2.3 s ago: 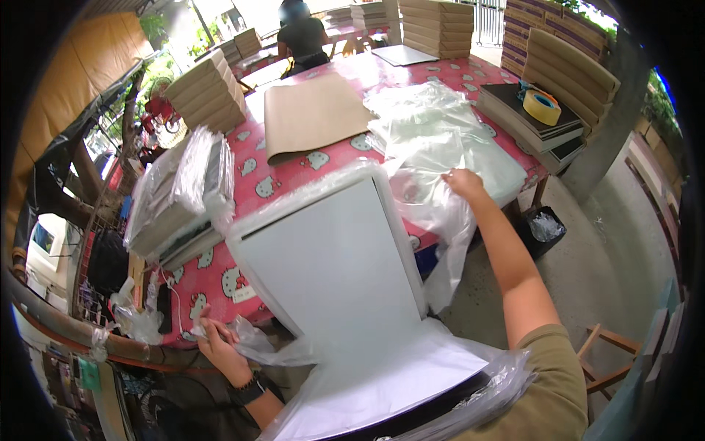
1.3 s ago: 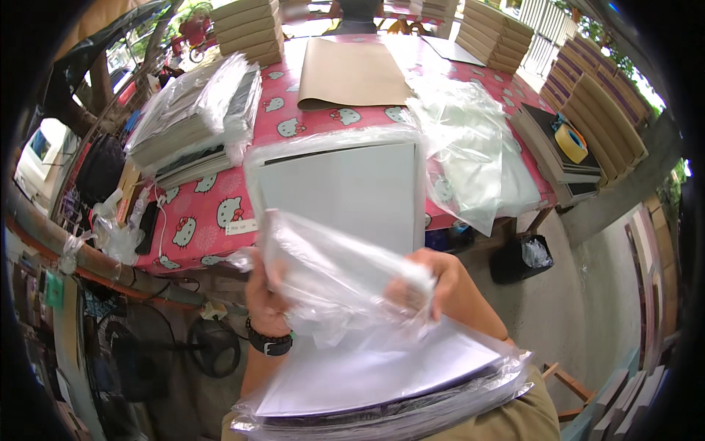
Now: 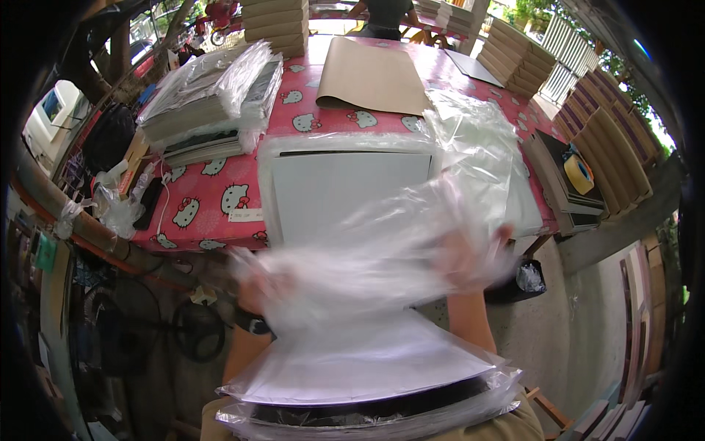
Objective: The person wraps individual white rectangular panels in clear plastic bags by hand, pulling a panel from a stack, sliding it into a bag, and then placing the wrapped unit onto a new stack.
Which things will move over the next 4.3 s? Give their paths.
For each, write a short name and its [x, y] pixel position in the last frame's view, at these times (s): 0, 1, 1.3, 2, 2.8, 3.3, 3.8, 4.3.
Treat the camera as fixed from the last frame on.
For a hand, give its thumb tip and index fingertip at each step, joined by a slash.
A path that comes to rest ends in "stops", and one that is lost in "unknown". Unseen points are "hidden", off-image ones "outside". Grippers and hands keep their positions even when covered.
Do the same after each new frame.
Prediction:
white and black panel: [350, 209] [357, 265] [356, 284] [358, 368] stops
clear plastic bag: [369, 259] [363, 235] [357, 282] [360, 370] stops
clear plastic bag: hidden hidden [261, 320] [246, 298] [329, 256] [336, 251] [347, 254] [397, 276]
left hand: [250, 262]/[277, 263] [245, 237]/[248, 239] [274, 285]/[275, 280] [241, 274]/[237, 264] [335, 219]/[348, 203] [320, 213]/[334, 221] [337, 269]/[334, 237] [258, 287]/[300, 287]
right hand: [502, 213]/[484, 195] [462, 225]/[459, 226] [449, 283]/[442, 274] [424, 293]/[412, 290] [355, 231]/[355, 231] [364, 222]/[365, 231] [370, 241]/[369, 244] [442, 255]/[428, 254]

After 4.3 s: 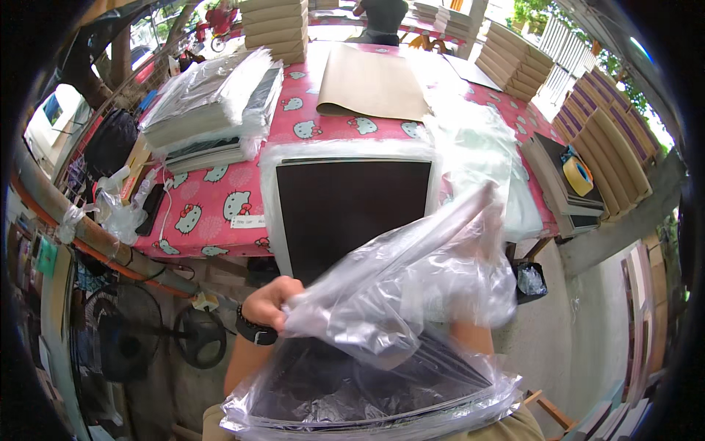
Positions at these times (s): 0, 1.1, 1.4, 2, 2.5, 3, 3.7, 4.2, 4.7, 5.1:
white and black panel: [350, 215] [371, 279] [359, 255] [384, 396] [372, 386] stops
clear plastic bag: [402, 281] [370, 246] [356, 255] [387, 397] [374, 386] stops
clear plastic bag: [474, 160] [474, 160] [474, 160] [474, 160] [486, 200] [498, 209] [363, 289] [372, 281] [369, 271] [378, 270]
left hand: [265, 290]/[306, 291] [245, 235]/[258, 222] [276, 293]/[284, 292] [268, 320]/[287, 307] [300, 319]/[298, 318] [303, 299]/[274, 244] [353, 259]/[367, 241] [370, 256]/[367, 255] [358, 251]/[363, 250] [360, 259]/[367, 258]
right hand: [446, 261]/[432, 260] [459, 224]/[455, 222] [443, 286]/[436, 278] [418, 346]/[394, 337] [452, 210]/[457, 204] [476, 233]/[472, 225] [402, 243]/[392, 251] [385, 252]/[381, 249] [380, 251]/[379, 252] [382, 258]/[383, 255]

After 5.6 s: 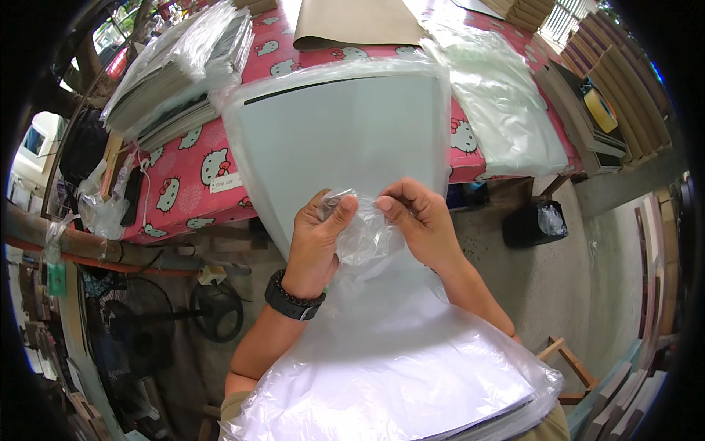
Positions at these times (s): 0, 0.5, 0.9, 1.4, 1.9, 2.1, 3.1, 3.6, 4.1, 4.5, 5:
white and black panel: [347, 160] [347, 160] [347, 160] [347, 160] [347, 160] [347, 160] [347, 160] [353, 214] [345, 250] [362, 260] [372, 369]
clear plastic bag: [363, 234] [371, 263] [327, 228] hidden [326, 403] outside [314, 251] [332, 189] outside [355, 272] [369, 381]
left hand: [350, 197]/[352, 207] [319, 200]/[345, 225] [216, 219]/[220, 231] [369, 266]/[335, 248] [221, 244]/[271, 233] [253, 309]/[303, 291] [227, 191]/[240, 160] [218, 202]/[216, 161] [251, 241]/[256, 230] [296, 278]/[291, 268] [305, 279]/[301, 275]
right hand: [380, 202]/[382, 207] [389, 189]/[383, 192] [530, 176]/[523, 164] [350, 229]/[345, 221] [456, 318]/[435, 313] [466, 231]/[448, 215] [466, 169]/[452, 147] [482, 149]/[479, 116] [469, 204]/[458, 196] [436, 249]/[432, 248] [441, 277]/[440, 278]

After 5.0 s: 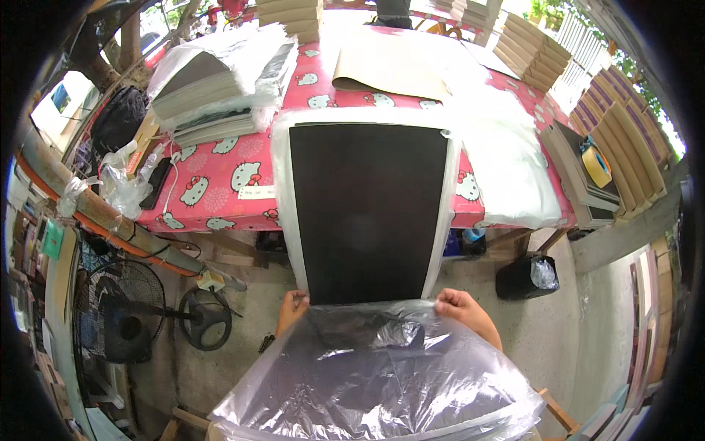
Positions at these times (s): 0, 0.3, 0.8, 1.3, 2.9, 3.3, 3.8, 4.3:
clear plastic bag: [374, 369] [388, 363] stops
clear plastic bag: hidden hidden [231, 249] [350, 250] [365, 265] [412, 257] [370, 269] [374, 246]
left hand: [306, 300]/[303, 296] [307, 295]/[301, 289] [246, 186]/[256, 185] [359, 202]/[359, 176] [363, 230]/[373, 232] [292, 224]/[295, 244] [383, 242]/[381, 217] [279, 252]/[285, 244]
right hand: [436, 310]/[434, 311] [427, 287]/[430, 285] [397, 352]/[362, 343] [361, 246]/[363, 225] [395, 221]/[392, 226] [526, 193]/[514, 197] [391, 212]/[390, 213] [502, 183]/[486, 192]

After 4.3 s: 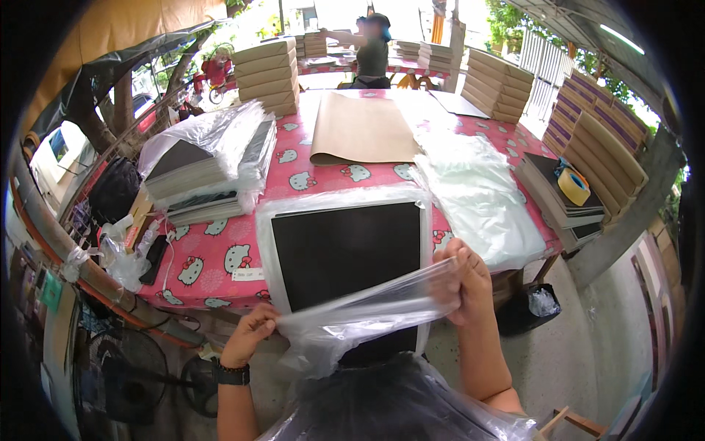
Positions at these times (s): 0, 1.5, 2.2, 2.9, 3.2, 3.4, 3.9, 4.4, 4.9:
white and black panel: [348, 265] [357, 288] [397, 320] [371, 421] [376, 418] stops
clear plastic bag: [358, 318] [355, 254] [393, 308] [373, 421] [378, 419] stops
clear plastic bag: hidden hidden hidden [483, 212] [483, 212] [483, 212] [478, 216] [481, 217] [493, 196]
left hand: [274, 329]/[279, 321] [273, 237]/[267, 212] [228, 291]/[251, 280] [303, 370]/[302, 380] [295, 366]/[290, 370] [289, 364]/[284, 366] [297, 370]/[297, 365] [265, 346]/[266, 342] [262, 321]/[259, 308]
right hand: [464, 249]/[450, 259] [422, 219]/[417, 194] [474, 276]/[468, 276] [419, 350]/[421, 345] [438, 320]/[440, 316] [480, 277]/[483, 269] [494, 251]/[494, 254] [509, 243]/[508, 243] [521, 174]/[516, 172]

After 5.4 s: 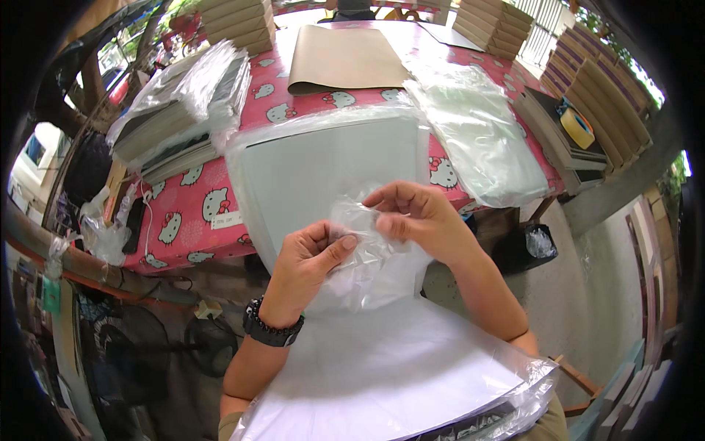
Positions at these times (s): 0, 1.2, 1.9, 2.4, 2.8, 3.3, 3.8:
clear plastic bag: [369, 251] [363, 269] [200, 268] [257, 264] [332, 233] [323, 236] [335, 234]
clear plastic bag: hidden hidden [657, 180] [499, 119] stops
left hand: [350, 240]/[353, 238] [348, 239]/[338, 239] [129, 282]/[124, 277] [223, 212]/[218, 201] [325, 175]/[312, 163] [289, 178]/[278, 161] [322, 185]/[309, 153]
right hand: [378, 213]/[374, 214] [380, 209]/[376, 219] [636, 159]/[639, 148] [465, 127]/[464, 124] [334, 156]/[321, 159] [341, 188]/[339, 188] [339, 192]/[344, 188]

